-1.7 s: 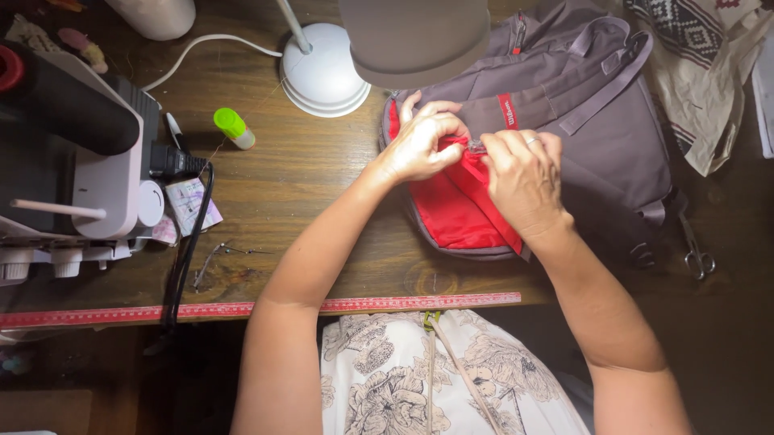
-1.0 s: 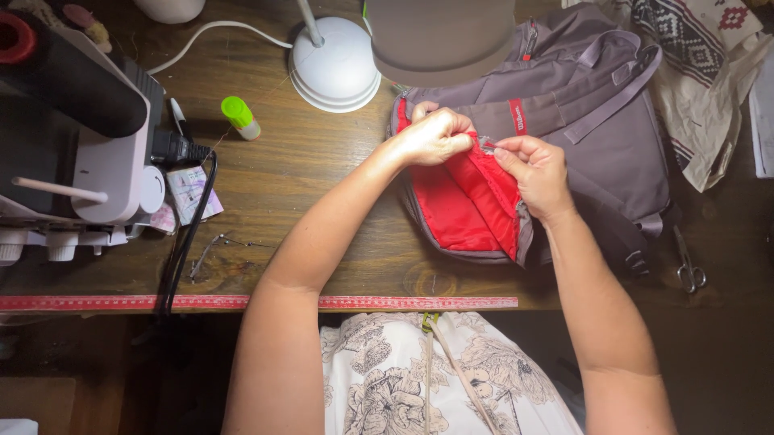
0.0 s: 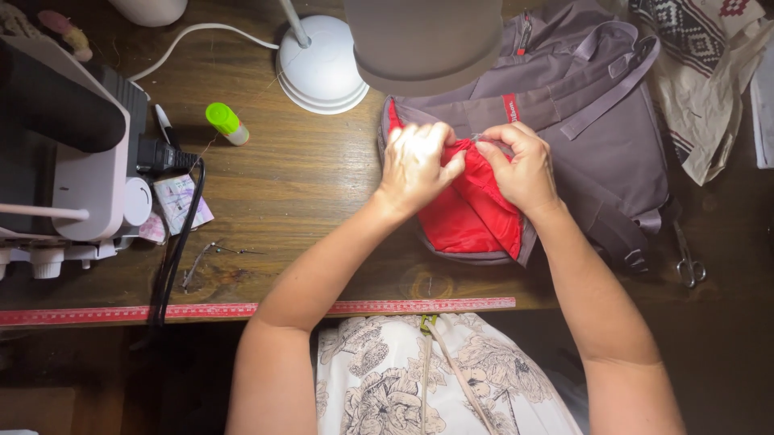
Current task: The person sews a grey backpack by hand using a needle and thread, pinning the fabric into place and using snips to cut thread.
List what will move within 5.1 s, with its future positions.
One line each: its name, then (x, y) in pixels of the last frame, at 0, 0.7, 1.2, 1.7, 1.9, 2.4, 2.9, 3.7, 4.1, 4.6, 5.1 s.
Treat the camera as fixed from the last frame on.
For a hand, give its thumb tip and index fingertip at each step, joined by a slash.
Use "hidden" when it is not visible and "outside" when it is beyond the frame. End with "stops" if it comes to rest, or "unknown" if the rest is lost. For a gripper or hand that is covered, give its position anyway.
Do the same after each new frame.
grey backpack with red lining: (532, 139) (553, 143) (545, 146) (542, 143) (529, 139) (518, 144) (517, 149) (522, 144) (525, 137) (545, 143) (572, 159)
left hand: (463, 156)/(450, 144) (486, 153)/(482, 144) (471, 152)/(465, 150) (448, 172)/(447, 169) (433, 181)/(433, 173) (423, 184)/(424, 185) (416, 187)/(414, 185) (439, 178)/(439, 169) (494, 161)/(504, 137) (562, 172)/(550, 147) (551, 155)/(537, 162)
right hand: (479, 144)/(479, 135) (505, 149)/(507, 145) (486, 169)/(494, 159) (475, 190)/(466, 188) (453, 208)/(443, 205) (438, 215)/(428, 207) (432, 200)/(429, 198) (449, 176)/(454, 172) (479, 170)/(476, 169) (513, 180)/(515, 163) (552, 178)/(547, 165)

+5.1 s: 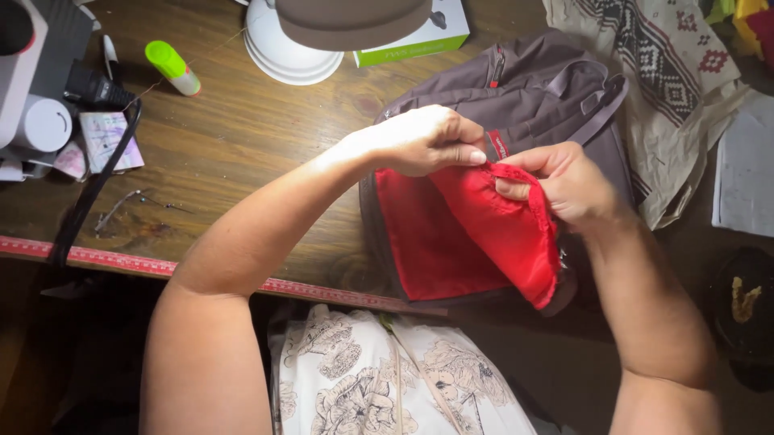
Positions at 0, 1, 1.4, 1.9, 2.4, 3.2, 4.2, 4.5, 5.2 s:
grey backpack with red lining: (508, 169) (526, 178) (531, 171) (531, 170) (532, 175) (525, 178) (521, 192) (520, 195) (488, 203)
left hand: (484, 159)/(472, 165) (496, 175)/(499, 164) (493, 177)/(498, 168) (477, 197)/(478, 188) (481, 210)/(484, 190) (458, 227)/(457, 227) (432, 237)/(429, 234) (431, 245)/(425, 241) (390, 258)/(389, 252)
right hand: (489, 187)/(488, 173) (535, 238)/(529, 240) (527, 230)/(528, 235) (518, 211)/(522, 213) (517, 207)/(522, 204) (488, 242)/(479, 245) (471, 265)/(462, 265) (468, 269)/(459, 269) (417, 265)/(418, 255)

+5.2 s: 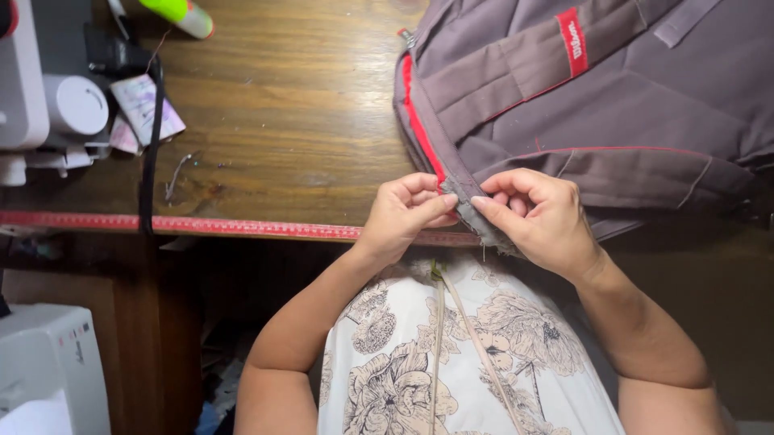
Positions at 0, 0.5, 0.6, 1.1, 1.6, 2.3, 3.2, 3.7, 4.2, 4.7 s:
grey backpack with red lining: (580, 109) (581, 116) (584, 117) (580, 113) (585, 111) (635, 95) (589, 116) (592, 125) (586, 115) (579, 113)
left hand: (453, 195)/(452, 187) (461, 201)/(463, 183) (461, 193)/(466, 181) (467, 195)/(468, 187) (472, 192)/(472, 187) (515, 165)/(514, 159) (470, 212)/(424, 175) (461, 209)/(453, 220) (455, 200)/(426, 183) (455, 200)/(453, 198)
right hand: (486, 201)/(486, 189) (482, 213)/(483, 198) (485, 217)/(486, 199) (490, 218)/(496, 196) (494, 215)/(501, 196) (540, 211)/(546, 190) (479, 243)/(472, 227) (478, 198)/(483, 173) (460, 193)/(469, 169) (468, 194)/(468, 196)

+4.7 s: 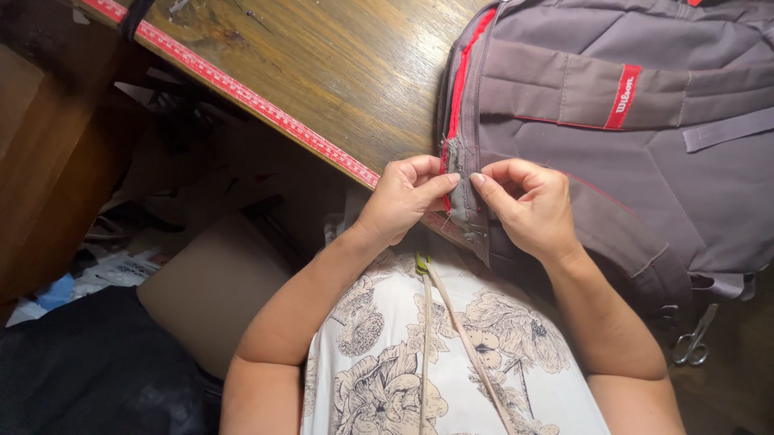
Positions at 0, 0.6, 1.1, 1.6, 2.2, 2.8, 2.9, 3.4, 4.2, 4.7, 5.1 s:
grey backpack with red lining: (617, 151) (621, 122) (591, 118) (560, 117) (580, 112) (609, 138) (611, 139) (615, 137) (621, 143) (626, 141) (635, 145)
small sewing pin: (256, 25) (256, 25) (256, 25) (257, 31) (355, 87) (471, 155) (470, 154) (470, 151) hidden hidden hidden
left hand: (464, 177)/(462, 177) (455, 140)/(449, 134) (455, 151)/(452, 147) (442, 159)/(437, 162) (448, 151)/(444, 160) (461, 156)/(460, 154) (459, 156)/(460, 155) (460, 151)/(460, 152) (448, 151)/(437, 133) (487, 164)/(442, 170) (462, 158)/(444, 166)
right hand: (479, 179)/(477, 180) (461, 139)/(467, 132) (414, 85)/(412, 76) (255, 30)/(266, 24) (396, 17)/outside (486, 152)/(499, 161) (487, 151)/(498, 159) (489, 146)/(498, 154) (494, 169)/(507, 175) (499, 186)/(509, 181) (523, 123)/(511, 122)

